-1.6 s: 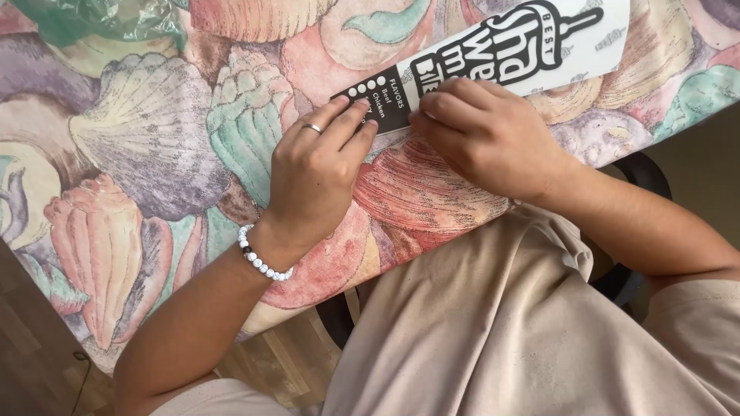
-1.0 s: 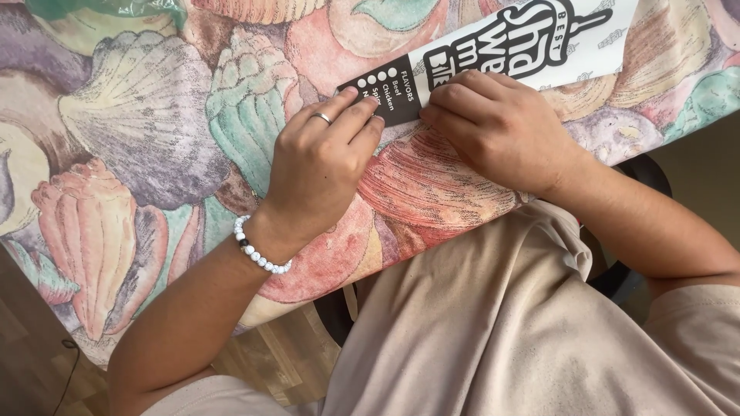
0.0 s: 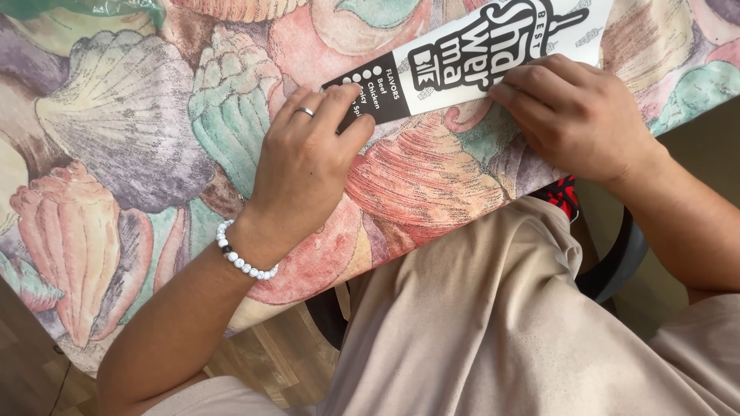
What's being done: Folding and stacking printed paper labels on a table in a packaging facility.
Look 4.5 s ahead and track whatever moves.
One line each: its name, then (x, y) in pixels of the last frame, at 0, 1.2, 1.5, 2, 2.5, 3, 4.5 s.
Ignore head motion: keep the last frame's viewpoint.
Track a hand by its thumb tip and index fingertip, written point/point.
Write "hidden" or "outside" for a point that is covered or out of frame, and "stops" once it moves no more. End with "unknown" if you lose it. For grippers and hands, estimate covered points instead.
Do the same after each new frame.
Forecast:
left hand: (348, 122)/(363, 121) (342, 122)/(355, 123) (350, 122)/(364, 116) (355, 129)/(365, 114) (357, 133)/(368, 114) (355, 124)/(368, 118) (337, 121)/(360, 96)
right hand: (504, 93)/(497, 89) (524, 81)/(508, 83) (494, 93)/(481, 95) (532, 84)/(517, 83) (401, 75)/(399, 67) unknown

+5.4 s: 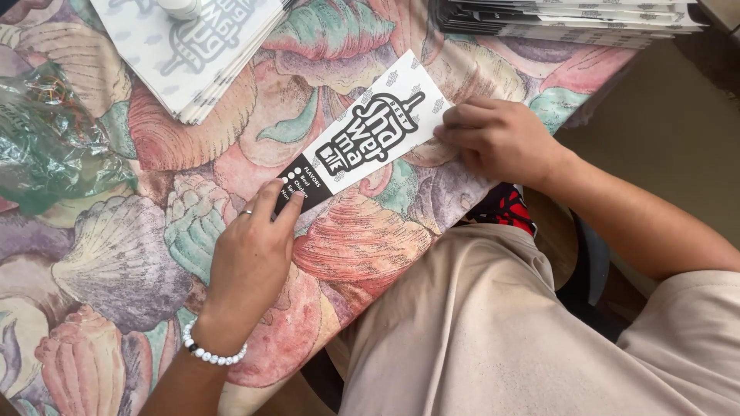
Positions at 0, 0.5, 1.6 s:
left hand: (287, 226)/(298, 193) (278, 221)/(294, 188) (287, 216)/(283, 172)
right hand: (454, 140)/(433, 141) (328, 179)/(305, 174) (412, 80)/(397, 87)

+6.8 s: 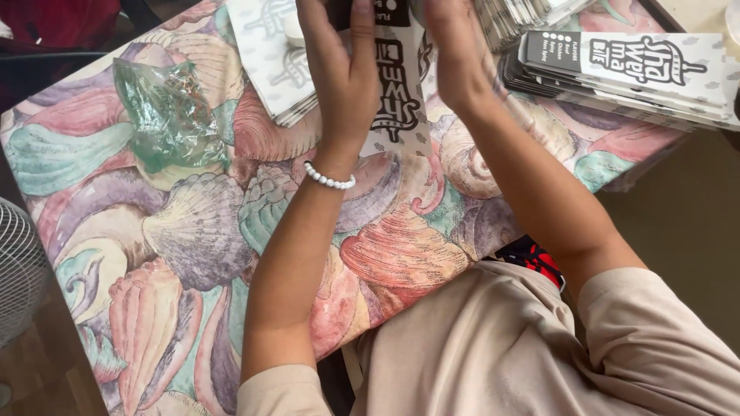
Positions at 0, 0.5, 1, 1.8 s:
stack of folded shawarma paper sleeves: (395, 69) (396, 70) (398, 66) (412, 51)
left hand: (361, 4)/outside (414, 33)/outside unknown
right hand: outside outside/(414, 4) (417, 28)/(405, 16) (443, 41)/(442, 50)

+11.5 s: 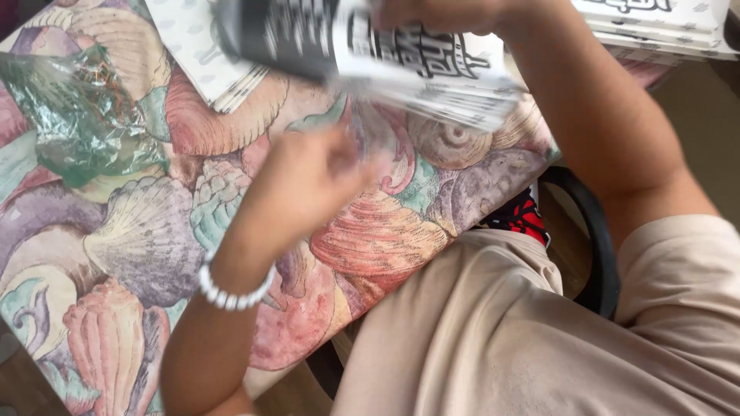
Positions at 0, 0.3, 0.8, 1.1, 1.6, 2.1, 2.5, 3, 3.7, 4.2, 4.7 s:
stack of folded shawarma paper sleeves: (376, 52) (396, 95) (400, 89) (398, 90) (398, 87) (397, 85) (394, 90) (397, 93) (395, 94) (390, 91) (396, 97)
left hand: (390, 156)/(356, 176) (361, 157)/(313, 28) (345, 147)/(322, 84) (345, 153)/(321, 96) (332, 147)/(313, 100) (335, 146)/(314, 103) (342, 149)/(312, 115) (345, 131)/(346, 106) (333, 149)/(378, 121) (356, 150)/(335, 70) (356, 148)/(333, 99)
right hand: (381, 20)/(387, 24) (371, 82)/(340, 85) (438, 145)/(361, 47) (446, 131)/(370, 43) (463, 133)/(394, 27) (460, 138)/(395, 23) (389, 127)/(376, 114) (398, 129)/(366, 126) (484, 103)/(430, 111) (402, 134)/(425, 119) (413, 127)/(369, 69)

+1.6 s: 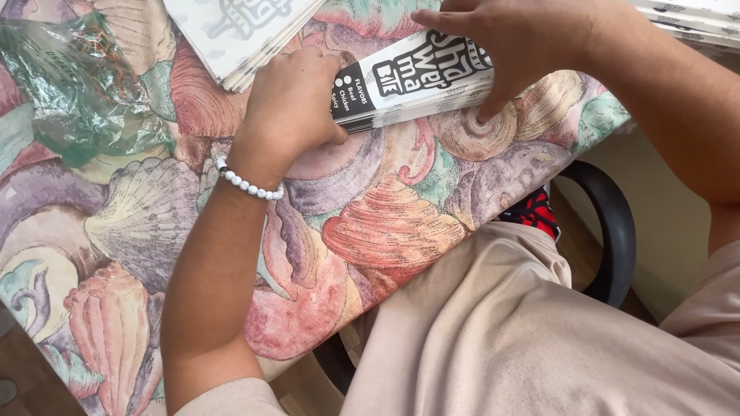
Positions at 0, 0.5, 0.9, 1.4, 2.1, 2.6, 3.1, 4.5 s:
stack of folded shawarma paper sleeves: (419, 75) (418, 73) (416, 79) (419, 82) (416, 82) (412, 80) (417, 85) outside
left hand: (345, 136)/(328, 86) (348, 136)/(328, 89) (356, 139)/(326, 102) (362, 120)/(365, 94) (348, 139)/(396, 111) (372, 140)/(355, 54) (372, 138)/(349, 85) outside
right hand: (485, 127)/(419, 10) (481, 132)/(420, 5) (408, 118)/(395, 103) (417, 121)/(384, 115) (509, 96)/(451, 102) (423, 126)/(447, 111) (433, 119)/(390, 54) outside

